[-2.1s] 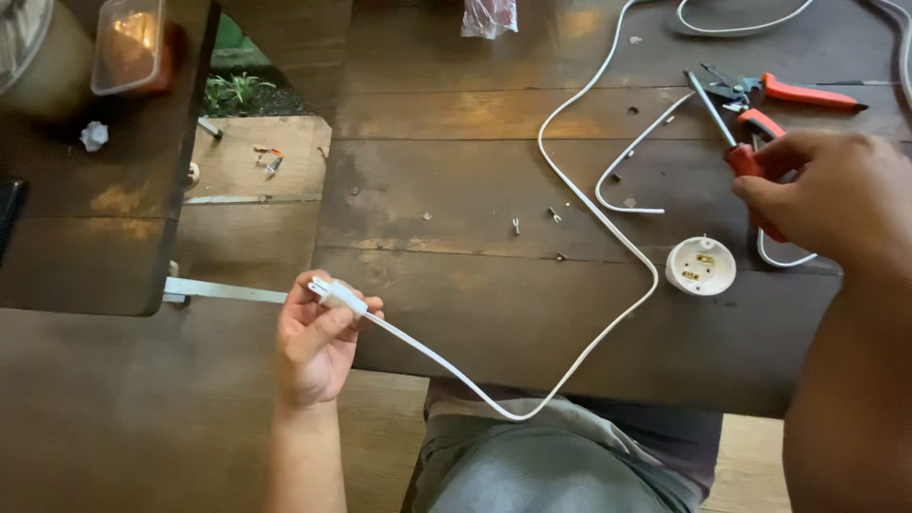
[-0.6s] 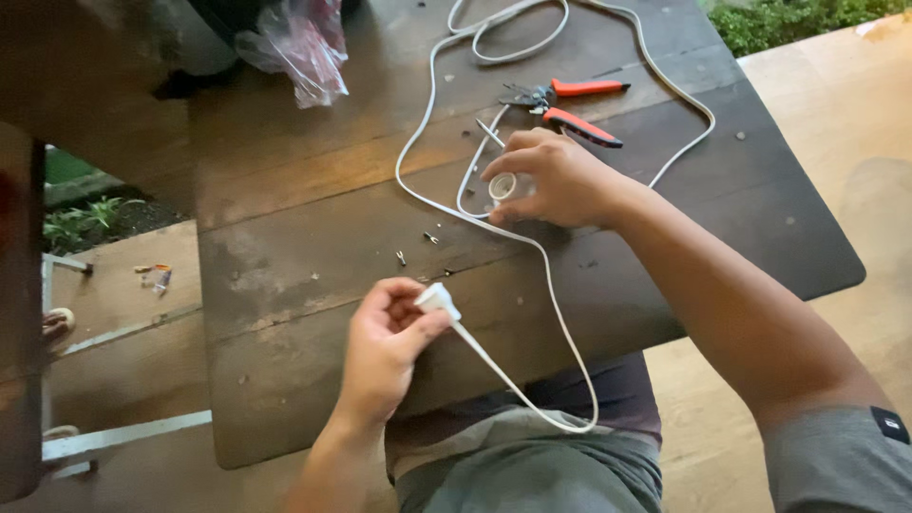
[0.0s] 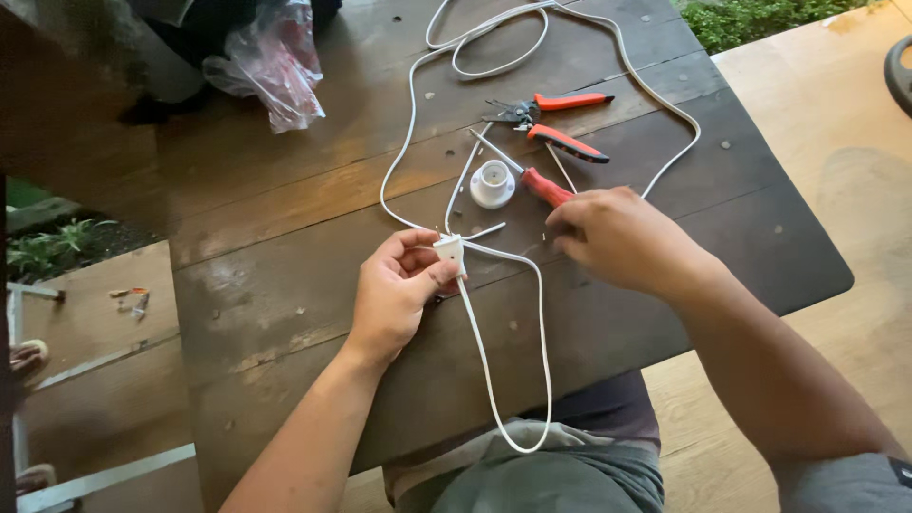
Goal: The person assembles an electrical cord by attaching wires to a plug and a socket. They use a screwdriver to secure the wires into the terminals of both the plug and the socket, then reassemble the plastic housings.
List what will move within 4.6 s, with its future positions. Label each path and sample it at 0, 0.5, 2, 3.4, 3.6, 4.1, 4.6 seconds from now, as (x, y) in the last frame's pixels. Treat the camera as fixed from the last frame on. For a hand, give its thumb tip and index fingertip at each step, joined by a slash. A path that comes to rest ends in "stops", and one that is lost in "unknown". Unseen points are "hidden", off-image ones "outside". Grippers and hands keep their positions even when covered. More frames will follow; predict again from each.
white two-prong plug: (450, 254) (458, 250) (454, 245) (440, 238) stops
red-handled screwdriver: (539, 184) (539, 184) hidden (527, 203) (525, 202) (519, 198) (510, 207)
right hand: (555, 250)/(553, 233) (549, 236)/(537, 229) (489, 222)/(504, 195) (533, 230)/(596, 157) (530, 230)/(594, 156) (545, 213)/(575, 150) (515, 229)/(562, 172)

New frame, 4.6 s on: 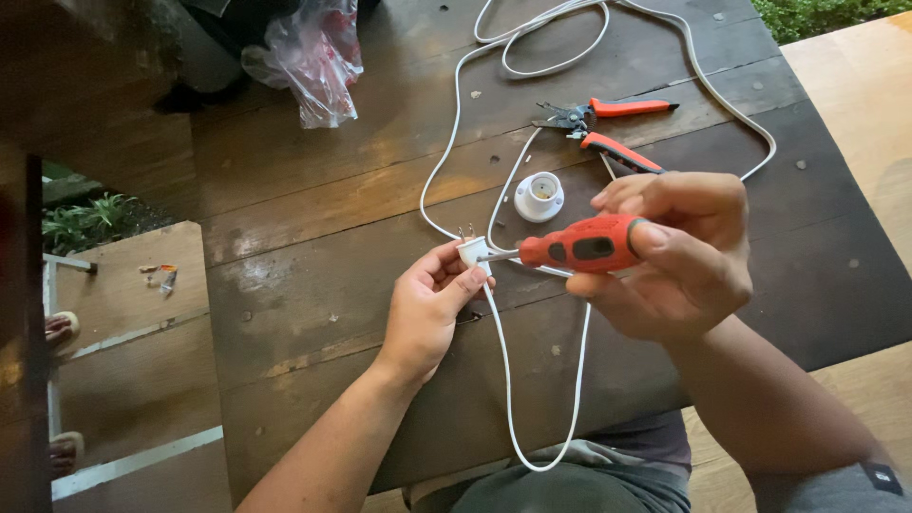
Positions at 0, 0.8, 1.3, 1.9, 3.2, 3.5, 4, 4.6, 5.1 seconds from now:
white two-prong plug: (475, 254) (477, 253) (478, 255) (478, 255) (478, 255) (474, 257) (481, 270) stops
long white electrical cord: (570, 276) (581, 282) (583, 283) (586, 287) (589, 312) (588, 316) (581, 283) stops
red-handled screwdriver: (567, 248) (576, 245) (566, 255) (567, 261) (556, 276) (560, 278) (598, 241) (604, 211) (601, 194)
left hand: (478, 268)/(478, 244) (479, 269)/(481, 245) (482, 271)/(484, 247) (482, 270)/(484, 246) (481, 272)/(483, 249) (478, 275)/(472, 237) (483, 282)/(485, 256) (489, 288)/(492, 256) (491, 285)/(487, 254)
right hand: (570, 270)/(640, 223) (589, 280)/(639, 227) (581, 296)/(627, 236) (594, 304)/(624, 241) (592, 318)/(602, 267) (599, 302)/(604, 275) (664, 253)/(690, 186) (634, 231)/(685, 148) (650, 197)/(675, 129)

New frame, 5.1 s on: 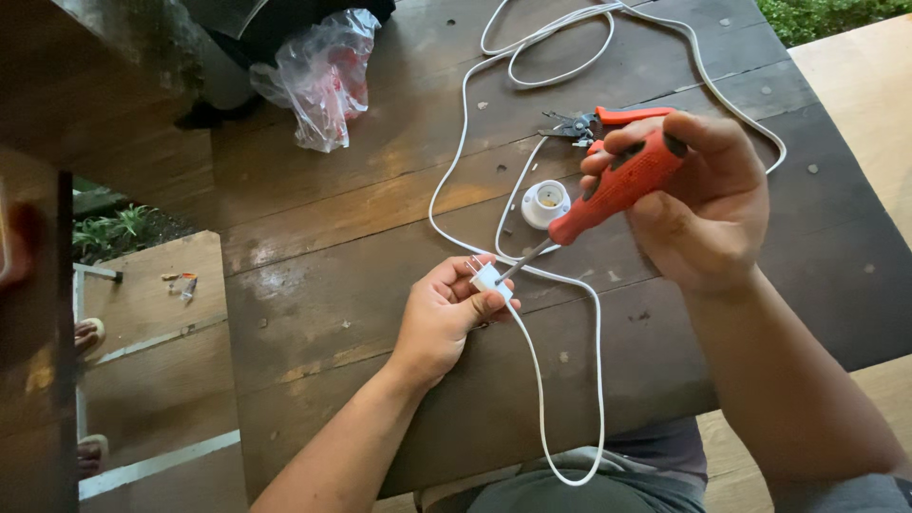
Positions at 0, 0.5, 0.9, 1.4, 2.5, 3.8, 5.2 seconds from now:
white two-prong plug: (489, 281) (487, 278) (488, 282) (486, 279) (489, 286) (487, 282) (507, 297)
red-handled screwdriver: (598, 201) (606, 205) (603, 198) (602, 199) (604, 218) (602, 217) (770, 50)
left hand: (495, 292)/(492, 261) (493, 291)/(493, 262) (495, 293)/(492, 264) (493, 292)/(489, 261) (501, 300)/(498, 269) (500, 297)/(493, 264) (497, 303)/(507, 274)
right hand: (648, 204)/(670, 137) (659, 203)/(697, 140) (642, 201)/(677, 116) (644, 206)/(674, 133) (626, 220)/(649, 157) (610, 216)/(651, 157) (807, 32)/(789, 47)

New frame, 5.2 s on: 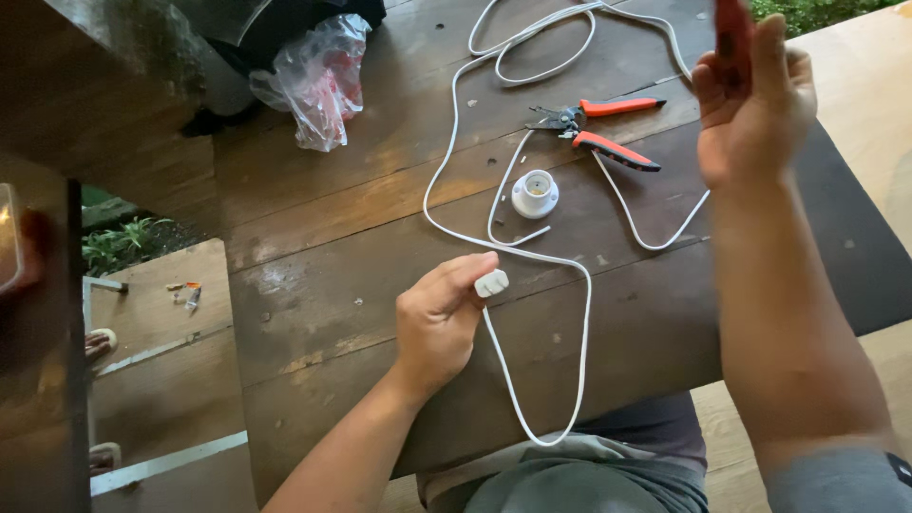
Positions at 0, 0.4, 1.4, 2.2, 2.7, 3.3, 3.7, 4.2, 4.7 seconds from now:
white two-prong plug: (492, 284) (485, 284) (467, 283) (477, 281) (471, 282) (469, 281) (375, 266) (366, 272) hidden
long white electrical cord: (581, 268) (583, 320) (570, 339) (568, 333) (564, 327) (564, 328) (552, 320) (543, 334) (504, 250)
red-handled screwdriver: (731, 43) (535, 261) (490, 284) (494, 264) (503, 269) (495, 266) (483, 250) (464, 264) (450, 279)
left hand: (483, 290)/(491, 261) (470, 287)/(477, 263) (458, 290)/(463, 261) (461, 283)/(459, 261) (463, 285)/(459, 266) (463, 291)/(455, 273) (371, 252)/(372, 246) (347, 236)/(369, 249) (359, 226)/(370, 265)
right hand: (762, 24)/(749, 39) (513, 301)/(500, 260) (468, 310)/(471, 274) (473, 302)/(469, 262) (478, 308)/(478, 268) (473, 300)/(474, 260) (501, 267)/(486, 241) (483, 281)/(465, 267) (475, 304)/(459, 287)

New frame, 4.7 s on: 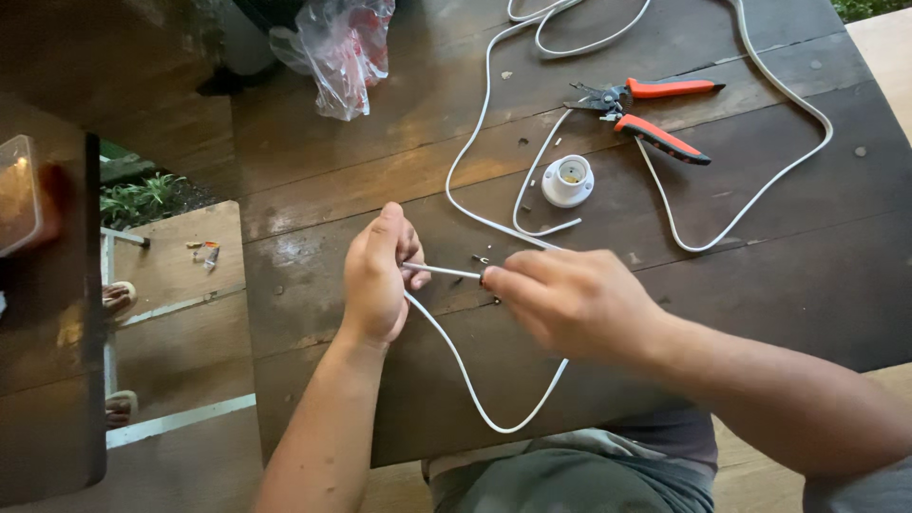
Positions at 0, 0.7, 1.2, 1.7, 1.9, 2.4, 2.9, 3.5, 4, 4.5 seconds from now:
long white electrical cord: (542, 244) (587, 328) (616, 286) (616, 284) (627, 293) (621, 287) (514, 195) (506, 198) (499, 186) (484, 179)
red-handled screwdriver: (486, 278) (520, 262) (706, 288) (713, 288) (713, 296) (691, 278) stops
left hand: (386, 207)/(395, 248) (424, 225)/(419, 251) (419, 217)/(394, 204) (569, 243)/(559, 231) (555, 223)/(548, 217) (491, 235)/(497, 235) (497, 252)/(497, 241) (489, 251)/(483, 242) (458, 223)/(458, 211) (443, 234)/(466, 224)
right hand: (507, 301)/(491, 282) (529, 288)/(520, 263) (714, 316)/(715, 286) (730, 322)/(743, 306) (735, 329)/(745, 312) (637, 245)/(651, 201) (518, 240)/(521, 252) (516, 245)/(517, 264) (619, 201)/(623, 99) (579, 196)/(571, 150)

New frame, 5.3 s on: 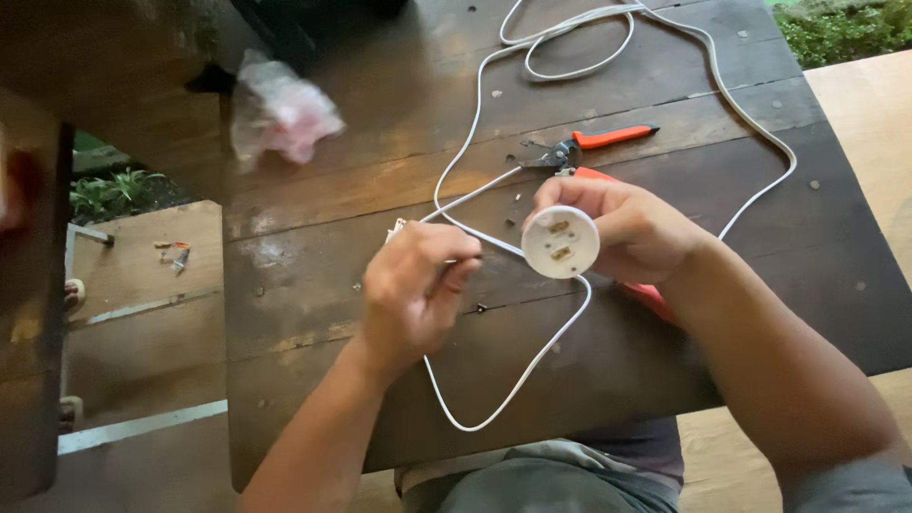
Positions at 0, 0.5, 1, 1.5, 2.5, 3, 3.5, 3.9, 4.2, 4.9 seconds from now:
round white lamp socket: (560, 241) (527, 265) (525, 267) (524, 269) (527, 250) (533, 254) (534, 253) (533, 258) (535, 261) (555, 266)
left hand: (484, 253)/(477, 242) (493, 270)/(500, 240) (487, 279)/(497, 243) (488, 277)/(496, 247) (479, 278)/(486, 250) (484, 292)/(491, 257) (484, 289)/(493, 254) (492, 287)/(497, 272) (501, 290)/(499, 274) (529, 308)/(507, 285)
right hand: (567, 237)/(545, 216) (540, 270)/(515, 245) (536, 278)/(521, 244) (540, 280)/(520, 246) (549, 218)/(530, 255) (542, 212)/(519, 250) (542, 215)/(518, 249) (537, 218)/(515, 256) (536, 219)/(513, 257) (545, 225)/(506, 257)

